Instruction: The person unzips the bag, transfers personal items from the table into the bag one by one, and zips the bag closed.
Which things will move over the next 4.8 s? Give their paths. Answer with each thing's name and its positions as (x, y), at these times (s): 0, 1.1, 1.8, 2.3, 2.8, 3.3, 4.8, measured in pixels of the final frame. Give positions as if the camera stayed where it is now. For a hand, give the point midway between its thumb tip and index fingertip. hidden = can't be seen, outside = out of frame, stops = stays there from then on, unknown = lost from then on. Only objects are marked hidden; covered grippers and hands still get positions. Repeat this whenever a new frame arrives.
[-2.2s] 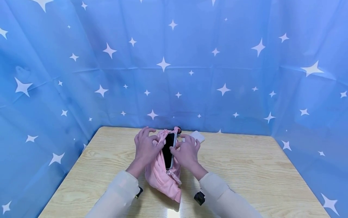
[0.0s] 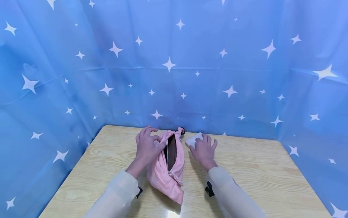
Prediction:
pink waist bag: (165, 168) (166, 168) (166, 167) (166, 168) (166, 168) (166, 169) (179, 164)
white tissue pack: (195, 141) (196, 139) (197, 141) (198, 145) (197, 147) (198, 150) (184, 143)
left hand: (168, 143) (168, 143) (168, 143) (168, 144) (168, 145) (169, 145) (181, 139)
right hand: (197, 144) (196, 143) (203, 150) (205, 154) (207, 151) (207, 151) (190, 146)

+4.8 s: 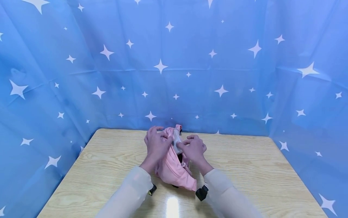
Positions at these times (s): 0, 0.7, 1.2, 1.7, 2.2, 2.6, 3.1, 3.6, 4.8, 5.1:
left hand: (174, 139) (171, 140) (171, 141) (172, 152) (173, 166) (168, 162) (171, 176) (173, 176) (176, 163) (177, 164)
right hand: (184, 145) (177, 154) (185, 152) (187, 172) (183, 174) (177, 173) (179, 171) (178, 172) (184, 156) (184, 157)

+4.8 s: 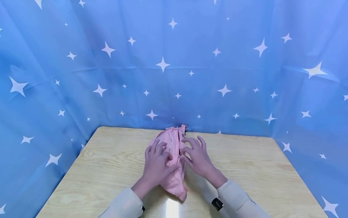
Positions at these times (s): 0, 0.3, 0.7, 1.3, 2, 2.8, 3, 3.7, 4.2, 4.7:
pink waist bag: (172, 165) (172, 165) (171, 166) (172, 167) (171, 167) (170, 167) (170, 167) (176, 167) (181, 168) (185, 160)
left hand: (178, 163) (179, 164) (178, 166) (176, 168) (175, 170) (165, 141) (169, 142) (172, 154) (176, 165) (185, 162)
right hand: (186, 157) (186, 157) (188, 152) (191, 139) (192, 135) (213, 139) (222, 143) (234, 149) unknown

